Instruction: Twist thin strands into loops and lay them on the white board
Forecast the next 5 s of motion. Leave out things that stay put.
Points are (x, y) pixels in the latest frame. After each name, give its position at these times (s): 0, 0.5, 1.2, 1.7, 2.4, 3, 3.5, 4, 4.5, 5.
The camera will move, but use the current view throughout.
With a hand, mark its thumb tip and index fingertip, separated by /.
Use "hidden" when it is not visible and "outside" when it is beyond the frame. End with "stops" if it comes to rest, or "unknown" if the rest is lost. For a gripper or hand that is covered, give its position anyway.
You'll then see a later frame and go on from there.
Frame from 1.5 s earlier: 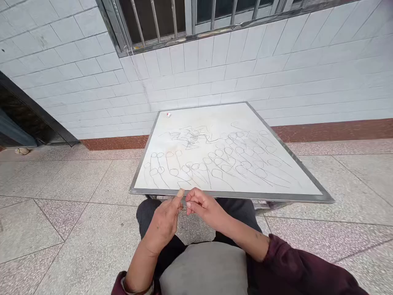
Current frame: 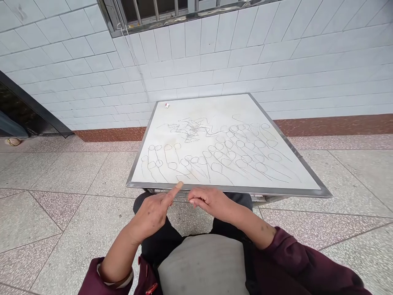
left hand: (165, 205)/(179, 184) (165, 207)/(183, 188) (164, 203)/(184, 187) (170, 203)/(187, 187) (160, 201)/(158, 178) (186, 211)/(181, 187) (182, 207)/(180, 188) (180, 207)/(175, 187) stops
right hand: (191, 199)/(190, 205) (187, 203)/(189, 205) (197, 206)/(200, 217) (185, 204)/(185, 209) (205, 189)/(203, 195) (186, 203)/(187, 206) (187, 202)/(188, 207) (186, 202)/(184, 204) (186, 201)/(179, 201) (186, 203)/(177, 204)

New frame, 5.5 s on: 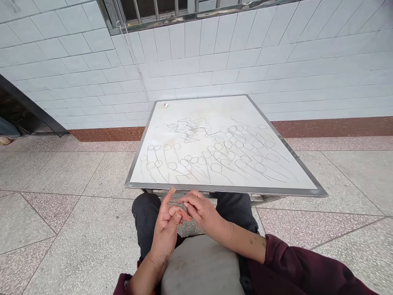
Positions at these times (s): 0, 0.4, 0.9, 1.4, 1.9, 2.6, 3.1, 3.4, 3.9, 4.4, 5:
thin wire strand: (182, 206) (182, 208) (182, 209) (182, 208) (183, 210) (181, 207) (180, 208) (178, 208) (178, 208) (178, 208) (173, 209)
left hand: (179, 210)/(172, 189) (178, 211)/(172, 191) (182, 211)/(175, 190) (183, 212)/(178, 192) (184, 213)/(178, 192) (177, 210)/(171, 191) (174, 211)/(167, 193) (172, 210)/(165, 194) (173, 211)/(166, 194) (173, 211)/(166, 194) (167, 206)/(161, 193)
right hand: (187, 202)/(177, 204) (186, 202)/(179, 208) (186, 202)/(181, 207) (187, 202)/(180, 207) (185, 204)/(180, 210) (185, 202)/(179, 203) (185, 203)/(179, 202) (182, 204)/(176, 202) (182, 204)/(175, 202) (179, 203)/(175, 202) (177, 210)/(176, 201)

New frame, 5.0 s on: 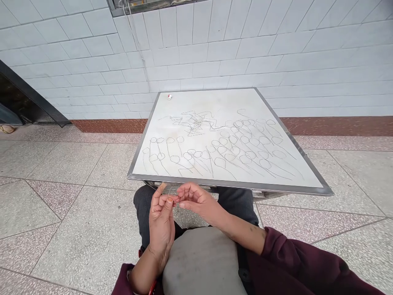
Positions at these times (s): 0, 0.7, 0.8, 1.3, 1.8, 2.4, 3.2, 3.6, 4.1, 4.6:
thin wire strand: (176, 202) (177, 200) (179, 199) (181, 194) (180, 190) (174, 198) (174, 199) (172, 198) (172, 197) (172, 201)
left hand: (170, 198)/(163, 185) (172, 200)/(164, 186) (172, 199)/(165, 186) (174, 200)/(171, 186) (178, 196)/(167, 179) (169, 193)/(156, 179) (168, 196)/(156, 182) (166, 194)/(152, 181) (164, 193)/(150, 181) (158, 193)/(146, 182)
right hand: (179, 203)/(178, 194) (182, 200)/(181, 195) (183, 197)/(179, 195) (186, 186)/(183, 187) (184, 184)/(177, 186) (178, 203)/(175, 205) (179, 203)/(170, 203) (179, 202)/(171, 206) (182, 201)/(169, 198) (189, 208)/(178, 206)

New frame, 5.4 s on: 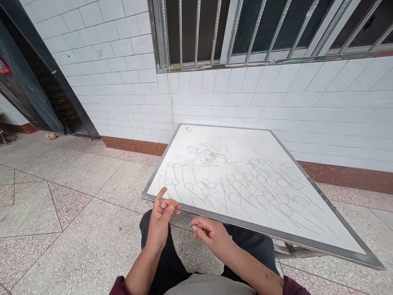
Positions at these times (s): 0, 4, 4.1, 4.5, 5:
thin wire strand: (184, 218) (179, 148) stops
thin wire strand: hidden hidden hidden (221, 153) (230, 135)
right hand: (195, 228)/(191, 229) (220, 148)/(219, 148) (221, 150)/(219, 150) (220, 154)/(220, 154) (235, 143)/(231, 141)

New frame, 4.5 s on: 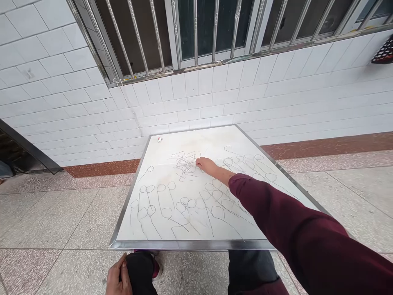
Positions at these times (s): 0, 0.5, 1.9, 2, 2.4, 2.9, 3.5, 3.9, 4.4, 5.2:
thin wire strand: (195, 162) (197, 145) (192, 248) (188, 247) (191, 256) (197, 262) (206, 259) (195, 273) (203, 292) (206, 283)
left hand: (125, 263)/(126, 256) (123, 254)/(120, 245) (179, 254)/(173, 228) (180, 257)/(175, 230) (191, 270)/(185, 240) (195, 272)/(183, 234) (198, 266)/(184, 231) (199, 286)/(182, 247) (197, 292)/(209, 280) (191, 292)/(208, 267)
right hand: (194, 164)/(195, 163) (204, 152)/(200, 150) (211, 256)/(204, 240) (201, 265)/(195, 239) (200, 260)/(201, 239) (204, 257)/(198, 252) (210, 270)/(207, 263) (207, 283)/(204, 278) outside (214, 282)/outside

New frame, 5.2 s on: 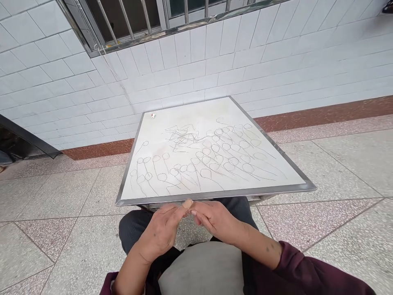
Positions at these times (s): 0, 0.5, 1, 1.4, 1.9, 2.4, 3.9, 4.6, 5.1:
thin wire strand: (189, 213) hidden hidden hidden hidden (188, 210) (186, 203) stops
left hand: (178, 220)/(189, 201) (177, 222)/(190, 202) (169, 217)/(189, 202) (171, 212)/(192, 198) (174, 205)/(198, 196) (176, 205)/(189, 197) (180, 203)/(170, 187) (185, 205)/(175, 188) (189, 210)/(179, 189)
right hand: (195, 211)/(194, 222) (195, 215)/(193, 220) (202, 212)/(201, 223) (193, 213)/(193, 214) (189, 207)/(192, 211) (190, 209)/(184, 220) (186, 211)/(184, 212) (191, 205)/(190, 202) (193, 198)/(185, 198)

